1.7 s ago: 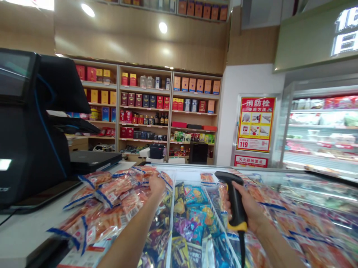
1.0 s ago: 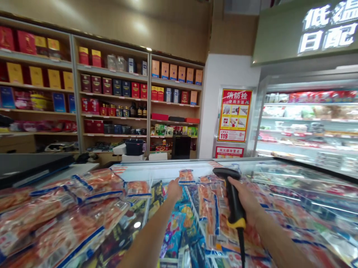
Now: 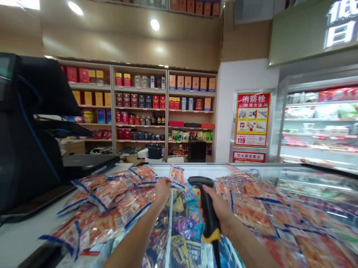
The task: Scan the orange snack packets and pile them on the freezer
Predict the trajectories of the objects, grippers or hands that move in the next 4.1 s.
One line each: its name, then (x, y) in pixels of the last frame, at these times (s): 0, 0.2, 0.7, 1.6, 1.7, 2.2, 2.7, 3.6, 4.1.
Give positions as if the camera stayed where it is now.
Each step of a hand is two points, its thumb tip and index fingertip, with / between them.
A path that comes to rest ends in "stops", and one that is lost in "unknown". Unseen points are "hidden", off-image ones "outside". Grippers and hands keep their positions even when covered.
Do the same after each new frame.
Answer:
black and yellow barcode scanner: (207, 208) (203, 211) (199, 211) (218, 202) (220, 206) (222, 207) (175, 222) (95, 262) outside
orange snack packet with blue edges: (177, 176) (172, 179) (165, 181) (164, 179) (165, 179) (155, 174) stops
orange snack packet with blue edges: hidden hidden hidden hidden hidden hidden (251, 223) (245, 211) (196, 223)
left hand: (172, 181)/(170, 181) (166, 183)/(164, 184) (159, 184)/(157, 184) (175, 191)/(181, 184) (182, 195)/(184, 189) (173, 186)/(173, 181) (172, 210)/(182, 214) (111, 246)/(110, 247) (118, 249)/(117, 255)
right hand: (204, 187)/(201, 202) (200, 188)/(195, 203) (196, 188)/(190, 200) (213, 186)/(208, 193) (216, 187)/(210, 195) (217, 188)/(214, 197) (176, 200)/(170, 208) (252, 205)/(257, 206) (209, 207)/(209, 199)

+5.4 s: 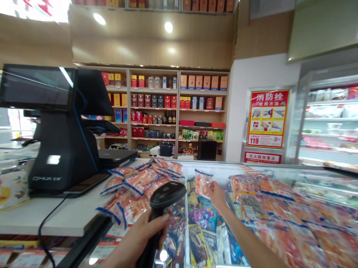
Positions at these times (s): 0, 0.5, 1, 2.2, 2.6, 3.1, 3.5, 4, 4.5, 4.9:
black and yellow barcode scanner: (158, 223) (164, 227) (132, 222) (173, 231) (168, 230) (154, 233) (153, 238) (141, 232) (150, 216) (169, 211)
orange snack packet with blue edges: (203, 184) (202, 184) (191, 185) (188, 185) stops
snack packet with orange edges: (252, 207) (252, 207) (252, 207) (252, 207) (249, 209) (223, 186) (204, 191) (197, 194) hidden hidden
left hand: (170, 214)/(167, 227) (177, 218)/(175, 229) (147, 205)/(142, 214) (186, 219)/(180, 228) (180, 216)/(175, 224) (168, 215)/(164, 225) (166, 224)/(161, 234) (156, 215)/(154, 221) (161, 201)/(157, 208) (181, 200)/(177, 207)
right hand: (208, 186)/(209, 188) (206, 185)/(208, 187) (200, 182)/(202, 180) (249, 197)/(256, 193) (244, 198)/(248, 194) (227, 179)/(227, 180) (208, 183)/(208, 183) (201, 185)/(200, 187) unknown

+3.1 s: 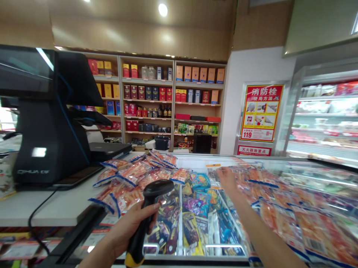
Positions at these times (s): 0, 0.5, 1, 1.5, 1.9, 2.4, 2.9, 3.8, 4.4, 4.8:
black and yellow barcode scanner: (147, 220) (145, 223) (133, 219) (143, 204) (162, 200) (164, 205) (166, 210) (133, 206) (160, 205) (163, 201)
snack packet with orange edges: (214, 176) (196, 181) (190, 184) hidden hidden hidden hidden hidden hidden hidden
orange snack packet with blue edges: hidden (229, 177) (229, 177) (229, 177) (231, 178) (221, 178) (206, 168) (178, 169) (173, 167) (173, 167)
orange snack packet with blue edges: hidden hidden hidden hidden hidden hidden (233, 178) (233, 178) (233, 178) (225, 176)
left hand: (160, 202)/(156, 212) (158, 211)/(153, 220) (148, 203)/(147, 209) (154, 191)/(150, 198) (174, 189)/(170, 196) (177, 196)/(172, 201) (180, 204)/(177, 205) (148, 193)/(143, 199) (174, 195)/(169, 199) (177, 192)/(173, 194)
right hand: (219, 169)/(219, 170) (201, 173)/(201, 174) (194, 176)/(194, 177) unknown

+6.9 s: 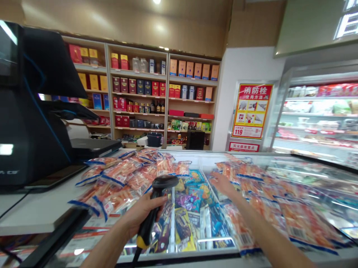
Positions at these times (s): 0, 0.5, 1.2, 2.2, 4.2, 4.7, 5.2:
black and yellow barcode scanner: (154, 208) (161, 223) (148, 227) (151, 226) (137, 227) (153, 228) (181, 227)
orange snack packet with blue edges: (239, 227) (236, 226) (215, 190) (204, 193) hidden (181, 186) (181, 186)
left hand: (168, 196)/(163, 203) (177, 208)/(172, 215) (164, 209)/(158, 220) (166, 209)/(162, 215) (149, 206)/(149, 214) (166, 208)/(163, 216) (191, 210)/(188, 218)
right hand: (211, 180)/(210, 174) (216, 199)/(215, 195) (215, 178)/(217, 184) (210, 178)/(213, 183) unknown

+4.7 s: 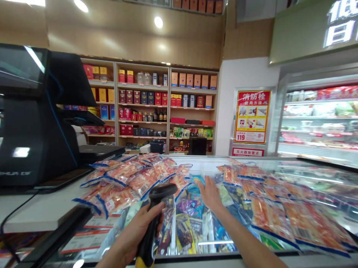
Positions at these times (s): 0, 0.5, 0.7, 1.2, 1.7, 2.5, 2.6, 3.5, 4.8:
black and yellow barcode scanner: (152, 222) (179, 222) (181, 222) (185, 221) (190, 216) (150, 211) (144, 211) (183, 212) (194, 205)
orange snack packet with blue edges: (270, 217) (270, 217) (270, 217) (259, 210) (240, 188) (198, 188) (192, 189) hidden hidden
left hand: (164, 203)/(162, 212) (189, 205)/(186, 214) (192, 205)/(190, 214) (196, 204)/(194, 211) (200, 202)/(196, 210) (164, 194)/(162, 204) (159, 194)/(156, 204) (195, 196)/(193, 207) (206, 191)/(201, 197)
right hand: (200, 183)/(206, 177) (246, 196)/(249, 186) (237, 195)/(239, 184) (254, 199)/(259, 194) (231, 186)/(232, 184) (202, 183)/(204, 180) (197, 183)/(199, 181) (235, 183)/(236, 178) (236, 181)/(235, 182)

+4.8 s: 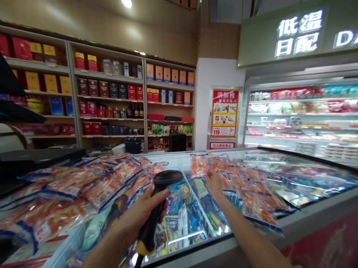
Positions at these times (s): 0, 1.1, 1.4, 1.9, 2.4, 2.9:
black and yellow barcode scanner: (156, 208) (99, 216) (76, 232) (106, 221) (146, 216) (140, 225)
orange snack packet with blue edges: (200, 165) (165, 169) (164, 167) (153, 170) stops
orange snack packet with blue edges: hidden (221, 185) (221, 185) (221, 185) (218, 181) (206, 175)
left hand: (170, 190)/(166, 198) (117, 195)/(115, 204) (102, 202)/(98, 213) (124, 198)/(122, 209) (162, 195)/(157, 207) (157, 203)/(151, 215)
right hand: (207, 174)/(207, 175) (178, 175)/(178, 175) (176, 168)/(176, 167) (179, 171)/(180, 165) (216, 179)/(217, 177) (215, 177)/(214, 178)

